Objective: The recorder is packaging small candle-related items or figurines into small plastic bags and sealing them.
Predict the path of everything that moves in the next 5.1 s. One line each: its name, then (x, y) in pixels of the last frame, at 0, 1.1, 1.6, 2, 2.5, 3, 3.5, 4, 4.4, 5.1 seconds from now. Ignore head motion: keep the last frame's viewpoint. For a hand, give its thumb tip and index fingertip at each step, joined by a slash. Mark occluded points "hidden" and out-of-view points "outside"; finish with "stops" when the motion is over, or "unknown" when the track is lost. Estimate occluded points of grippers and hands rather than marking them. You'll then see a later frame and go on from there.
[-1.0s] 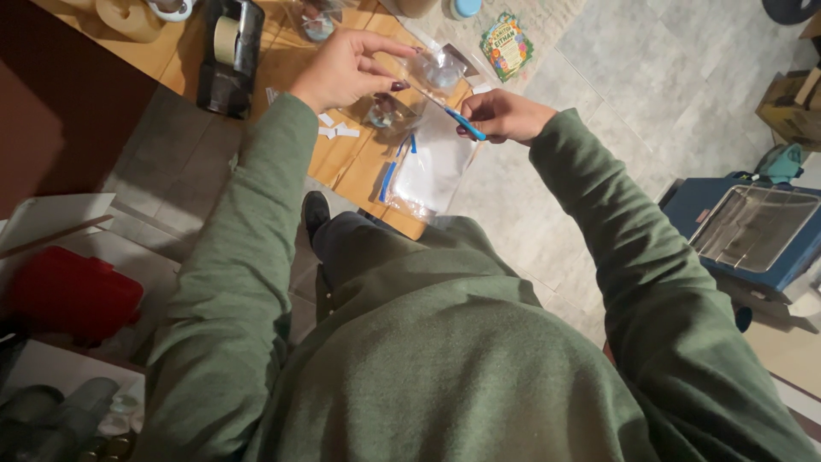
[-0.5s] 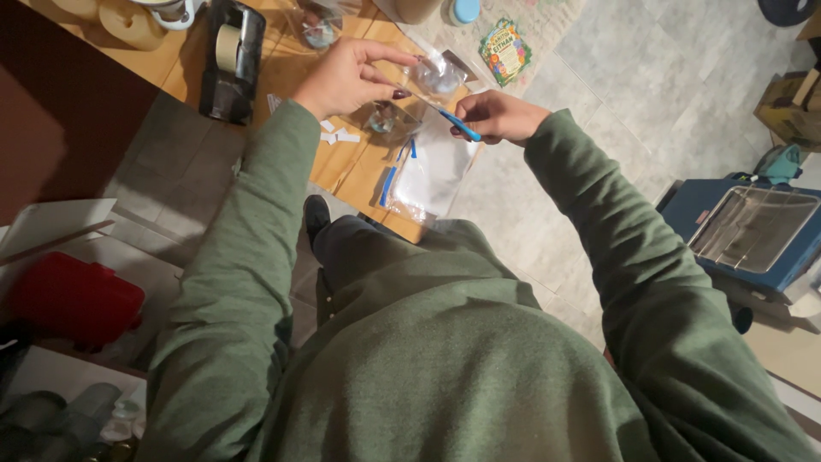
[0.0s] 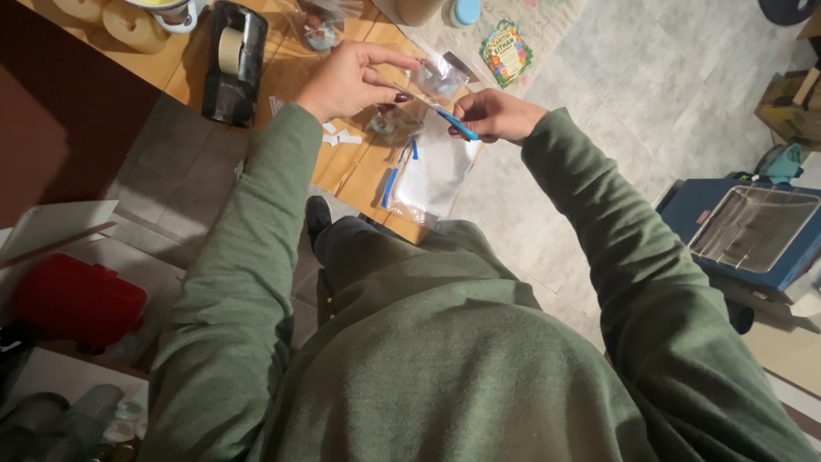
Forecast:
blue-handled scissors: (449, 118) (437, 113) (434, 111) (431, 109) (463, 127) (438, 169) (434, 192) stops
clear bag with figurine: (390, 118) (391, 121) (390, 122) (393, 123) (387, 124) (378, 147) stops
clear plastic offcut: hidden hidden (445, 75) (445, 71) (439, 71) (529, 48) (611, 28) outside hidden hidden
left hand: (397, 94)/(415, 65) (401, 98)/(422, 67) (401, 100)/(423, 67) (400, 104)/(422, 65) (393, 106)/(416, 57) (377, 100)/(397, 85) (371, 144)/(383, 126) (225, 163)/(222, 150) (203, 145)/(199, 125) (173, 162)/(176, 156)
right hand: (458, 131)/(457, 131) (445, 126)/(445, 129) (442, 124)/(442, 129) (438, 122)/(438, 128) (473, 143)/(470, 141) (446, 178)/(456, 176) (618, 22)/(612, 19) outside (522, 112)/(516, 126) (228, 147)/(233, 156)

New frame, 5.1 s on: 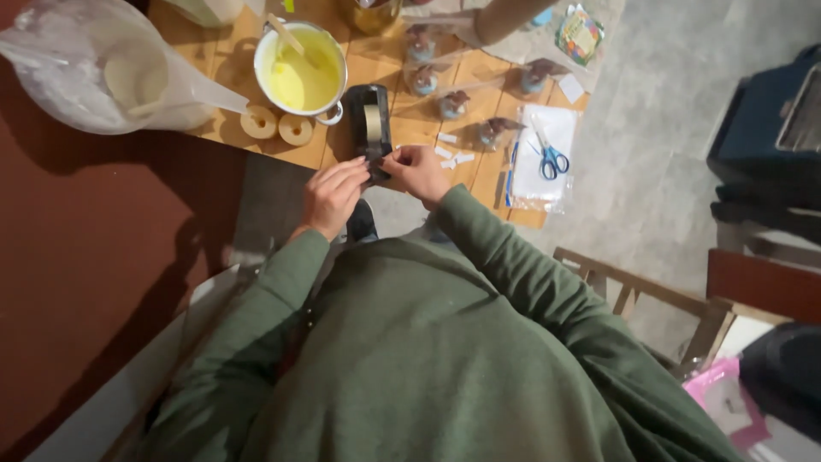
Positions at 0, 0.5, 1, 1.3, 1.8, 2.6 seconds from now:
piece of clear tape: hidden hidden hidden (372, 183) (436, 186) (529, 135)
left hand: (361, 181)/(366, 175) (351, 184)/(368, 172) (352, 186)/(371, 174) (351, 181)/(371, 173) (364, 177)/(375, 160) (506, 136)/(515, 123)
right hand: (383, 161)/(387, 168) (378, 185)/(380, 192) (374, 187)/(383, 190) (373, 186)/(380, 187) (447, 185)/(448, 183) (556, 144)/(576, 118)

